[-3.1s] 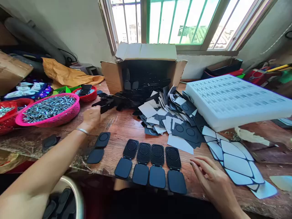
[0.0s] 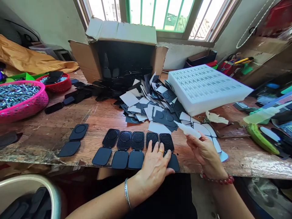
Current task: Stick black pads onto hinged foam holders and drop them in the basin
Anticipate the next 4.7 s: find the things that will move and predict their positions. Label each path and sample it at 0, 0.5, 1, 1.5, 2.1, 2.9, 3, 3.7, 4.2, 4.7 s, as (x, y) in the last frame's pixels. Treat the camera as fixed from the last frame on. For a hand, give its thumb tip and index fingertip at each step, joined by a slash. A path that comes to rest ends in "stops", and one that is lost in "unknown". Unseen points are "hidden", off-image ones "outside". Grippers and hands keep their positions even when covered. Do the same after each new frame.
small translucent glue bottle: (189, 131) (184, 133) (180, 130) (179, 129) (180, 130) (170, 134) (169, 132) (184, 135) (169, 128) (163, 127)
right hand: (187, 135)/(189, 132) (183, 128)/(184, 137) (177, 124)/(184, 135) (175, 124)/(182, 133) (176, 125)/(185, 134) (165, 130)/(172, 137) (164, 127)/(172, 135) (182, 126)/(191, 137) (166, 122)/(174, 131) (160, 122)/(168, 130)

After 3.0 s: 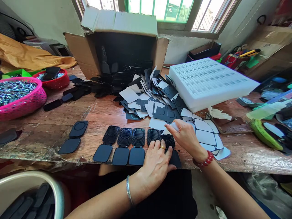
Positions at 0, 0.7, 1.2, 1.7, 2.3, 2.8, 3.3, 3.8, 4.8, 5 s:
small translucent glue bottle: (171, 129) (186, 131) (171, 124) (166, 123) (157, 130) (166, 126) (162, 123) (147, 122) (142, 123) (148, 126)
right hand: (166, 124)/(174, 131) (184, 123)/(193, 134) (167, 119)/(176, 128) (161, 119)/(170, 127) (153, 125)/(161, 132) (159, 122)/(169, 129) (158, 117)/(168, 126) (143, 116)/(153, 124) (138, 119)/(146, 123) (143, 122)/(153, 127)

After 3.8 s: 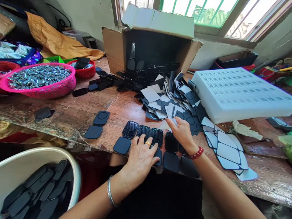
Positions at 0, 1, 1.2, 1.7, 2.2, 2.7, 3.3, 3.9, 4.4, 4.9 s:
small translucent glue bottle: (169, 124) (164, 124) (170, 128) (161, 122) (155, 121) (152, 126) (145, 120) (154, 126) (145, 120) (146, 115)
left hand: (158, 157)/(158, 145) (158, 157)/(157, 145) (158, 157)/(157, 144) (142, 150)/(143, 140) (142, 152)/(143, 140) (142, 151)/(142, 140) (142, 152)/(142, 140) (142, 152)/(142, 141) (142, 152)/(142, 141) (130, 144)/(131, 137)
right hand: (167, 118)/(175, 127) (160, 119)/(167, 125) (165, 124)/(175, 130) (158, 116)/(166, 125) (152, 116)/(160, 123) (148, 123)/(158, 129) (141, 117)/(148, 122) (149, 122)/(158, 127) (142, 117)/(149, 122) (141, 109)/(147, 117)

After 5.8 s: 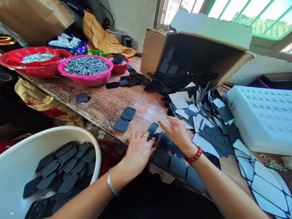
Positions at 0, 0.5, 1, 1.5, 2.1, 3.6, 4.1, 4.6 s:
small translucent glue bottle: (164, 125) (162, 117) (179, 125) (226, 156) (271, 188) hidden (246, 176) (244, 177)
black hinged holder: hidden hidden hidden hidden hidden (142, 93) (146, 117) (135, 130)
left hand: (154, 148)/(154, 140) (154, 148)/(154, 139) (154, 148)/(154, 140) (152, 143)/(153, 137) (171, 146)/(171, 143) (141, 95)/(137, 97) (135, 113)/(135, 107) (148, 116)/(140, 113)
right hand: (161, 121)/(170, 128) (159, 115)/(166, 120) (177, 119)/(184, 130) (237, 160)/(225, 156) (274, 194)/(265, 181) unknown

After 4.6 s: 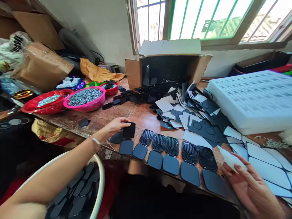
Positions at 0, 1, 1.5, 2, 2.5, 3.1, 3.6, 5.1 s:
small translucent glue bottle: (232, 161) (162, 129) (138, 118) (138, 118) (137, 119) (128, 121) (131, 117) outside
left hand: (134, 125)/(130, 124) (133, 151)/(131, 138) (133, 152)/(132, 138) (131, 152)/(132, 139) (132, 152)/(132, 139) (132, 152)/(132, 138) (132, 152)/(132, 139) (163, 156)/(162, 150)

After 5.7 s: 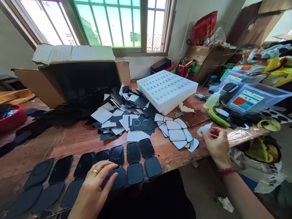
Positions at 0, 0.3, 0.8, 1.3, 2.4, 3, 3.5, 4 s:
white slotted foam tray: (167, 89) (167, 89) (167, 87) (165, 88) (164, 94) (160, 95) stops
thin silver ring: hidden hidden hidden hidden (147, 96) (143, 144) stops
left hand: (117, 174)/(118, 166) (118, 173)/(119, 166) (108, 174)/(109, 168) (101, 173)/(104, 168) (112, 172)/(115, 168) (138, 161)/(137, 149) (142, 159)/(141, 149) (140, 161)/(140, 148)
right hand: (202, 131)/(210, 129) (180, 116)/(178, 117) (149, 95)/(153, 94) (154, 100)/(154, 98) (147, 96)/(148, 98) (150, 146)/(145, 147) (151, 149)/(146, 150) (149, 108)/(148, 109)

